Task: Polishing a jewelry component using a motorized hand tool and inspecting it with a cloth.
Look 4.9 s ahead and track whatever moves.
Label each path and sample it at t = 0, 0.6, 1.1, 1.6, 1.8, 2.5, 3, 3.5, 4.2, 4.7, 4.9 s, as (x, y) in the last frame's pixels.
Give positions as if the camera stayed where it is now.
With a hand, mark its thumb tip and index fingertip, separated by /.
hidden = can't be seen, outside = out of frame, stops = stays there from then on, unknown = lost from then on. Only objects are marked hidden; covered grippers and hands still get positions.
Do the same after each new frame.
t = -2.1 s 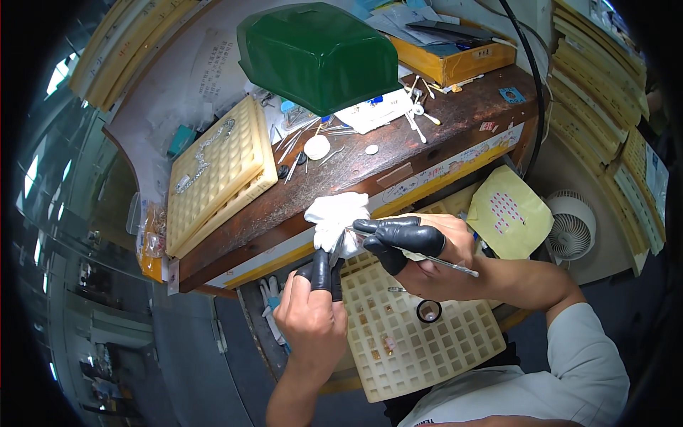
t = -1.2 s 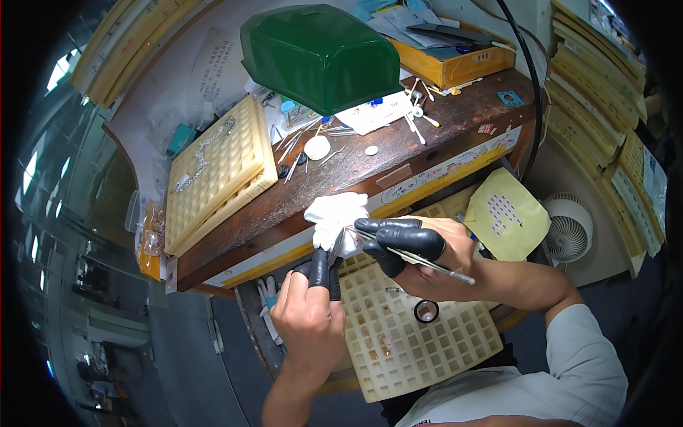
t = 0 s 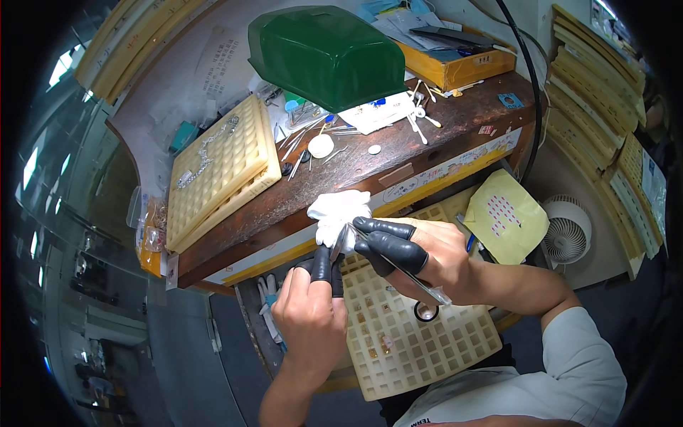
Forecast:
long steel tweezers: (400, 267) (407, 257) (407, 187) (410, 182) (411, 182) (417, 228) (416, 245) stops
left hand: (332, 301)/(324, 302) (328, 301)/(323, 304) (326, 297)/(322, 301) (324, 291)/(317, 293) (323, 290)/(317, 291) (325, 300)/(321, 300) stops
right hand: (382, 268)/(370, 242) (386, 256)/(374, 230) (397, 199)/(379, 196) (396, 190)/(377, 194) (395, 192)/(377, 196) (387, 235)/(379, 213) (392, 246)/(378, 222) (391, 242)/(377, 219) (388, 246)/(375, 222) stops

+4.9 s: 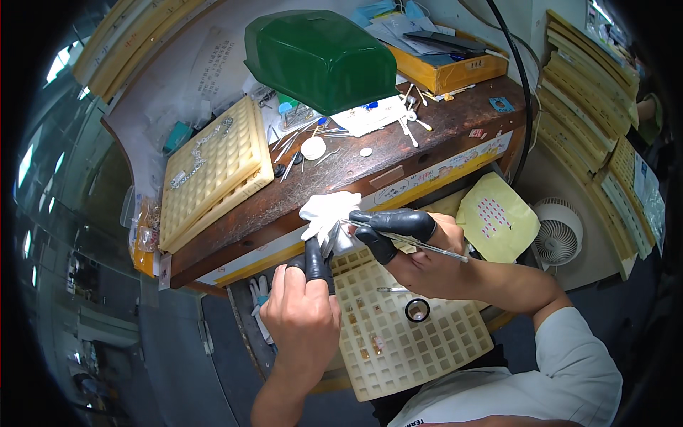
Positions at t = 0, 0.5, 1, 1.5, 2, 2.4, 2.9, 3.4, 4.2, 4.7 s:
long steel tweezers: (408, 241) (423, 223) (415, 277) (411, 280) (406, 283) (401, 286) (402, 188) (351, 170) (344, 168) (341, 171)
small pointed pliers: (329, 243) (331, 246) (332, 241) (334, 237) (336, 236) (332, 238) (341, 237) stops
thin gold chain with pendant: hidden (355, 234) (356, 235) (354, 234) (356, 232) (355, 232) (358, 227) (361, 222) (361, 214) (359, 217)
left hand: (320, 300)/(315, 302) (324, 300)/(318, 305) (317, 291)/(317, 296) (320, 285)/(318, 296) (322, 283)/(321, 294) (317, 287)/(315, 295) (316, 274)/(315, 289) stops
right hand: (377, 247)/(366, 222) (388, 237)/(385, 213) (430, 285)/(426, 279) (400, 308)/(397, 305) (398, 311)/(402, 297) (426, 291)/(420, 278) (418, 204)/(404, 188) (386, 188)/(379, 158) (378, 185)/(384, 162) (376, 187)/(383, 161)

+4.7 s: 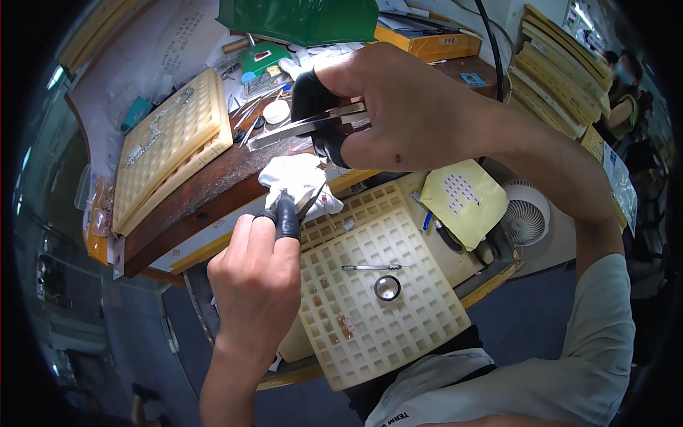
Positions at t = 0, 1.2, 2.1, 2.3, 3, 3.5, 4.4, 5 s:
long steel tweezers: (307, 125) (309, 127) (312, 124) (314, 123) (331, 100) (337, 96) stops
thin gold chain with pendant: (326, 177) (328, 177) (332, 172) (332, 170) (340, 140) (345, 134) (349, 129) (349, 129)
left hand: (279, 246)/(277, 260) (272, 241)/(272, 246) unknown
right hand: (346, 142)/(353, 116) (346, 144)/(353, 119) (345, 139)/(359, 112) (347, 137)/(356, 113) (353, 119)/(350, 109) (359, 109)/(345, 102) stops

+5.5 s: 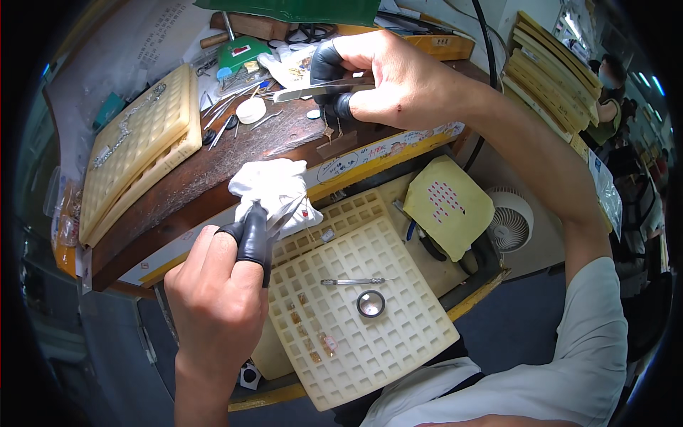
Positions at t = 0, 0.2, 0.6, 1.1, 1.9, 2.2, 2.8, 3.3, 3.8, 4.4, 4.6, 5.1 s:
long steel tweezers: (322, 89) (322, 89) (322, 88) (322, 89) (323, 89) (324, 92) (324, 92) (322, 92) (323, 106) (323, 99) (329, 100) (318, 94)
right hand: (341, 106)/(332, 95) (339, 106)/(331, 95) (339, 106)/(332, 94) (340, 107)/(329, 95) (341, 108)/(326, 96) (343, 106)/(326, 96) (349, 106)/(325, 110) (344, 104)/(333, 103) (353, 109)/(348, 103) (355, 99)/(340, 95) (357, 99)/(347, 100) (344, 111)/(337, 94)

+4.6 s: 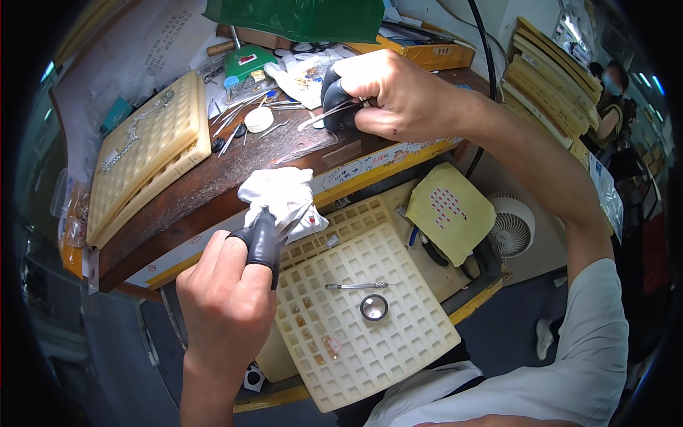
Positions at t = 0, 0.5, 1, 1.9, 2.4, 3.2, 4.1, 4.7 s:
long steel tweezers: (334, 110) (324, 104) (321, 107) (323, 109) (327, 122) (318, 172) stops
thin gold chain with pendant: hidden hidden hidden hidden (324, 151) (327, 203) stops
right hand: (361, 109)/(352, 110) (349, 121)/(342, 104) (353, 116)/(333, 101) (353, 115)/(345, 103) (367, 129)/(336, 126) (357, 173)/(329, 152) stops

